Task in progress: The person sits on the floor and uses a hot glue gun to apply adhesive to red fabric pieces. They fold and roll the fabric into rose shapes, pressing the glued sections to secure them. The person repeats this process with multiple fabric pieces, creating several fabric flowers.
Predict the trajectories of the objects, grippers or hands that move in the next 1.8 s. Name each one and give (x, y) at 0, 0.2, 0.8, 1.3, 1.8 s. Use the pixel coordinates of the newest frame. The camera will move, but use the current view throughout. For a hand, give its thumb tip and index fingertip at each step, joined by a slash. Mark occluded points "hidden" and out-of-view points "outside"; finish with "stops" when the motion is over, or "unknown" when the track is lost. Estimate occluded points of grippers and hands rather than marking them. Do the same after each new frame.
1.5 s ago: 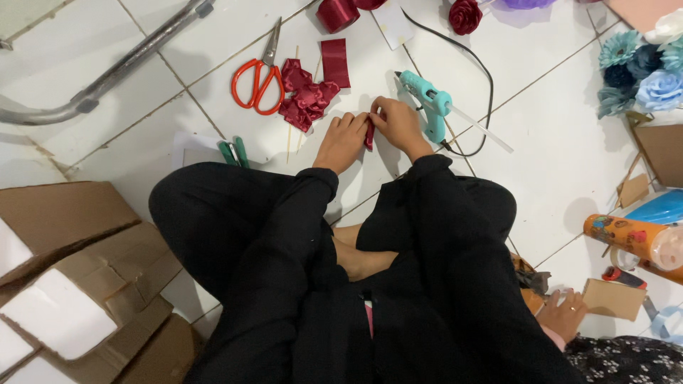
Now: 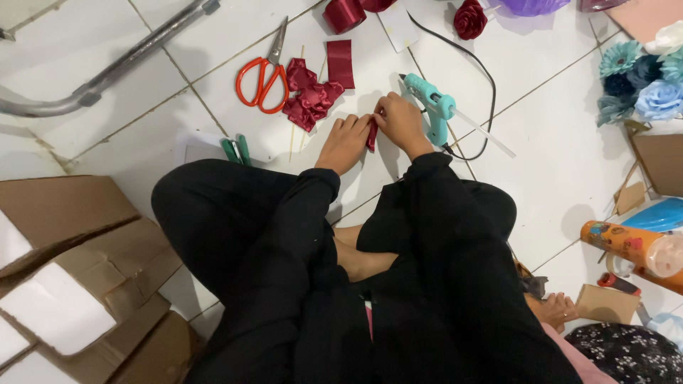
right hand: (375, 116)/(380, 115) (375, 119)/(378, 118) (373, 128)/(373, 121) (391, 141)/(383, 113) (412, 120)/(442, 105)

